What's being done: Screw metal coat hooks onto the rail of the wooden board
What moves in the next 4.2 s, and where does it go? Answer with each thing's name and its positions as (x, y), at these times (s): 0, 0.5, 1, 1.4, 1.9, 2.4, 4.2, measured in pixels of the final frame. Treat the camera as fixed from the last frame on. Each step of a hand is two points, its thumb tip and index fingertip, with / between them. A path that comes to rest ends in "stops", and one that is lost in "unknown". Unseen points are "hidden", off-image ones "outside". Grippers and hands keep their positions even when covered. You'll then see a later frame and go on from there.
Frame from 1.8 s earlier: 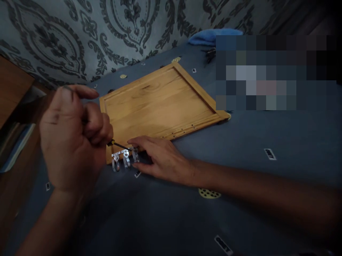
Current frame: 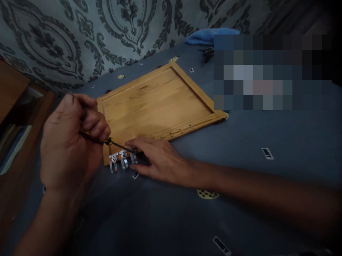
yellow-handled screwdriver: (106, 140) (107, 141) (112, 145) (106, 144) (115, 145) (107, 146) (91, 137)
left hand: (73, 90)/(92, 105) (86, 98)/(95, 107) (98, 107)/(110, 105) (84, 94)/(101, 97) (117, 103)/(123, 101) (105, 106)/(109, 101) (113, 101)/(120, 111)
right hand: (130, 165)/(125, 146) (130, 166)/(125, 147) (130, 165)/(124, 146) (130, 165)/(125, 146) (130, 165)/(125, 148) (138, 165)/(131, 136) (136, 164)/(129, 144)

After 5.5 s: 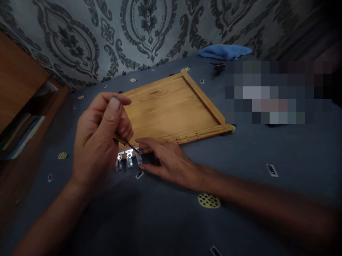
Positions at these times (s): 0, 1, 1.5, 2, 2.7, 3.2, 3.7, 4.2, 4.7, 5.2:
yellow-handled screwdriver: (124, 139) (125, 140) (134, 141) (131, 139) (140, 141) (136, 142) (127, 136) (128, 140) (129, 141) (135, 143)
left hand: (118, 91)/(131, 104) (110, 82)/(128, 109) (121, 101)/(143, 116) (112, 81)/(132, 115) (129, 97)/(150, 127) (131, 119)/(144, 122) (74, 69)/(139, 122) (97, 86)/(145, 136) (115, 99)/(133, 113) (124, 101)/(140, 120)

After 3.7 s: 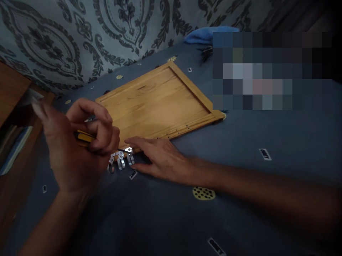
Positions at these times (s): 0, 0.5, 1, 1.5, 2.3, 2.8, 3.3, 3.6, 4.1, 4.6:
yellow-handled screwdriver: (96, 141) (91, 146) (105, 145) (104, 147) (101, 143) (103, 144) (106, 146) (106, 146) (97, 140) (101, 143)
left hand: (4, 72)/(108, 124) (35, 89)/(113, 138) (83, 101)/(102, 114) (81, 103)/(106, 121) (58, 90)/(89, 108) (74, 92)/(94, 111) (94, 104)/(105, 117) (96, 106)/(112, 117) (60, 94)/(76, 107) (76, 105)/(89, 107)

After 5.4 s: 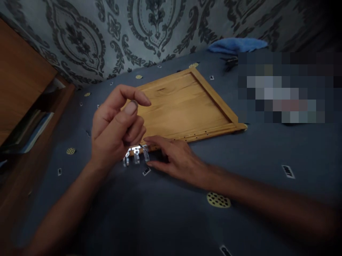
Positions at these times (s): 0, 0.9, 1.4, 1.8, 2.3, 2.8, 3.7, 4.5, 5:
yellow-handled screwdriver: hidden hidden hidden hidden hidden (100, 116) (75, 117) (74, 134) (89, 143)
left hand: (148, 100)/(148, 107) (127, 94)/(134, 101) (138, 101)/(149, 105) (145, 106)/(159, 107) (96, 79)/(107, 84) (120, 92)/(121, 94) (114, 91)/(118, 95) (67, 102)/(75, 102) (84, 132)/(81, 129)
right hand: (148, 162)/(143, 140) (149, 162)/(143, 140) (148, 162)/(143, 141) (148, 162)/(143, 142) (153, 152)/(147, 138) (166, 140)/(158, 131) (165, 137)/(158, 129) (160, 139)/(156, 131) (159, 139)/(155, 134)

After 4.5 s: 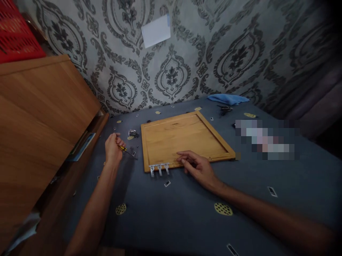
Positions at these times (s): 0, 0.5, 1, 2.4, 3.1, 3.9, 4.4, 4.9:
yellow-handled screwdriver: (125, 150) (126, 158) stops
left hand: (119, 129)/(120, 128) (120, 149)/(117, 146) (134, 149)/(131, 144) (124, 147)/(122, 144) (120, 148)/(118, 147) (120, 149)/(118, 146) (123, 152)/(122, 148) (124, 151)/(122, 147)

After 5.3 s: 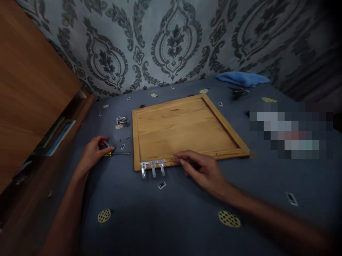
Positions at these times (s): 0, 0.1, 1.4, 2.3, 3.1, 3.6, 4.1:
metal coat hook: (108, 144) (107, 145) (115, 143) (129, 147) hidden hidden hidden
left hand: (112, 143)/(109, 140) (113, 145)/(109, 140) (119, 145)/(115, 137) (132, 150)/(129, 142) unknown

